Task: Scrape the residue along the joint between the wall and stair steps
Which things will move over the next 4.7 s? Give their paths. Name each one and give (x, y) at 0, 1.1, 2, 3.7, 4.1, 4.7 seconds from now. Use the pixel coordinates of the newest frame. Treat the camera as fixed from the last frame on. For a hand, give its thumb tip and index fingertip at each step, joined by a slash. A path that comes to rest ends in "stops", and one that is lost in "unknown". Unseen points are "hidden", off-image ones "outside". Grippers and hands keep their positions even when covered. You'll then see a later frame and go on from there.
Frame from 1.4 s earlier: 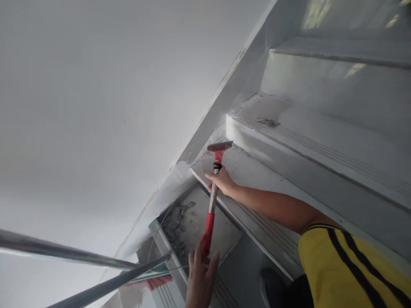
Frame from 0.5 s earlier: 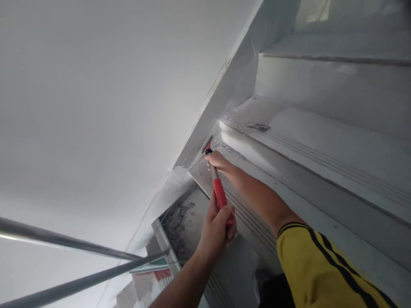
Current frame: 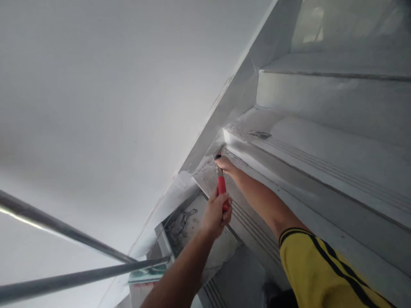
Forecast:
red-handled scraper: (221, 178) (239, 167) (241, 169) (224, 182) (224, 197) hidden
left hand: (230, 196)/(227, 196) (264, 169)/(253, 169) unknown
right hand: (211, 160)/(212, 159) (223, 156)/(223, 158) (223, 157)/(219, 159) (216, 161)/(219, 155) (212, 174)/(216, 167) unknown

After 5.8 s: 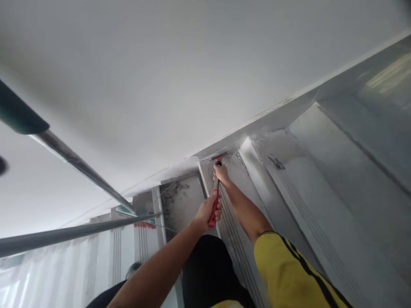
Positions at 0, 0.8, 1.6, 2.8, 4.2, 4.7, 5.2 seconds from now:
red-handled scraper: (216, 189) (213, 193) (208, 196) (205, 198) (220, 190) (233, 180) (229, 181)
left hand: (218, 196)/(221, 202) (218, 198)/(221, 204) (210, 199)/(212, 205) (204, 203)/(209, 207) (223, 192)/(225, 197) (241, 183)/(244, 187) (234, 182)/(237, 187)
right hand: (214, 168)/(214, 171) (210, 170)/(211, 173) (204, 171)/(205, 175) (204, 171)/(206, 175) (216, 166)/(216, 168) (224, 161)/(221, 162) (220, 162)/(218, 164)

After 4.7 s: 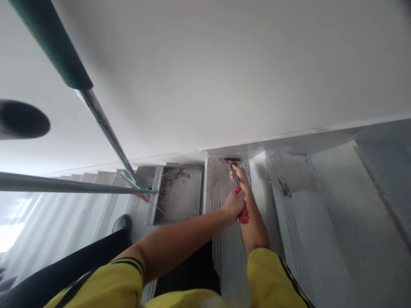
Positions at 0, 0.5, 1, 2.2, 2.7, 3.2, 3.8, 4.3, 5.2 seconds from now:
red-handled scraper: (237, 186) (232, 185) (223, 188) (203, 193) (195, 188) (186, 188) (175, 190) (198, 212) (224, 169)
left hand: (244, 192)/(246, 197) (238, 189)/(239, 195) (227, 194)/(226, 199) (205, 203)/(200, 210) (195, 194)/(193, 201) (182, 196)/(184, 200) (167, 205)/(172, 207) (177, 232)/(171, 240) (164, 227)/(169, 225)
right hand: (234, 163)/(231, 164) (230, 163)/(227, 165) (221, 164)/(219, 166) (208, 167)/(208, 171) (203, 163)/(203, 168) (197, 165)/(198, 168) (191, 162)/(192, 165) (187, 179)/(191, 180) (217, 170)/(223, 168)

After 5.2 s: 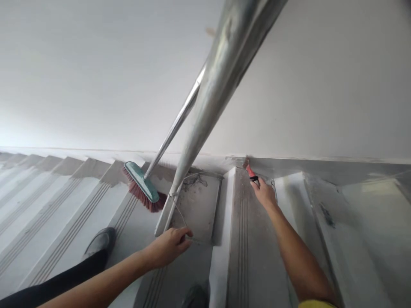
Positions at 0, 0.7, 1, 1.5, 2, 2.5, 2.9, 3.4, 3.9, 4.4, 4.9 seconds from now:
red-handled scraper: (256, 181) (221, 171) (219, 171) (216, 173) (245, 196) (240, 190) (277, 203) (254, 195) (235, 192) (229, 192) (235, 195)
left hand: (190, 240)/(193, 239) (191, 244)/(193, 242) (188, 240)/(190, 242) (187, 236)/(187, 239) (183, 235)/(185, 236) (193, 233)/(194, 234) (193, 231)/(194, 232) (191, 235)/(192, 237) (188, 234)/(190, 236) (187, 234)/(188, 235) (184, 231)/(186, 232)
right hand: (249, 181)/(252, 180) (222, 176)/(226, 175) (220, 176)/(224, 176) (215, 176)/(220, 176) (230, 179)/(233, 180) (238, 192)/(240, 192) (252, 179)/(255, 180) (233, 176)/(237, 179) (217, 173)/(219, 176) (211, 173)/(214, 176) (217, 175)/(220, 177)

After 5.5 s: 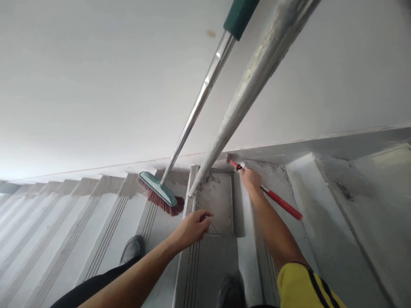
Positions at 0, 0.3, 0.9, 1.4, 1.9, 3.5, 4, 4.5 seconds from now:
red-handled scraper: (262, 187) (265, 186) (267, 183) (286, 189) (268, 181) hidden hidden hidden
green broom with red bristles: (202, 98) (202, 98) (202, 98) (202, 98) (202, 98) (202, 98) (202, 98) (115, 143)
left hand: (212, 217)/(213, 218) (214, 217)/(215, 219) (218, 213)/(219, 215) (222, 212)/(221, 214) (227, 212)/(225, 214) unknown
right hand: (241, 170)/(244, 172) (243, 167)/(245, 169) (243, 166)/(245, 167) (264, 166)/(266, 168) (249, 163)/(251, 166) unknown

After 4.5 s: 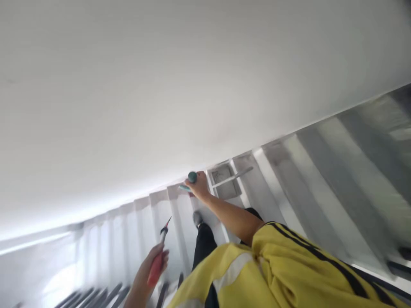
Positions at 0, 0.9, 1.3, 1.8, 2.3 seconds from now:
red-handled scraper: (160, 251) (158, 238) (169, 224) (190, 206) (207, 191)
green broom with red bristles: (192, 181) hidden hidden hidden (357, 236)
left hand: (165, 244)/(165, 244) (163, 235)/(161, 237) (177, 229)/(174, 221) unknown

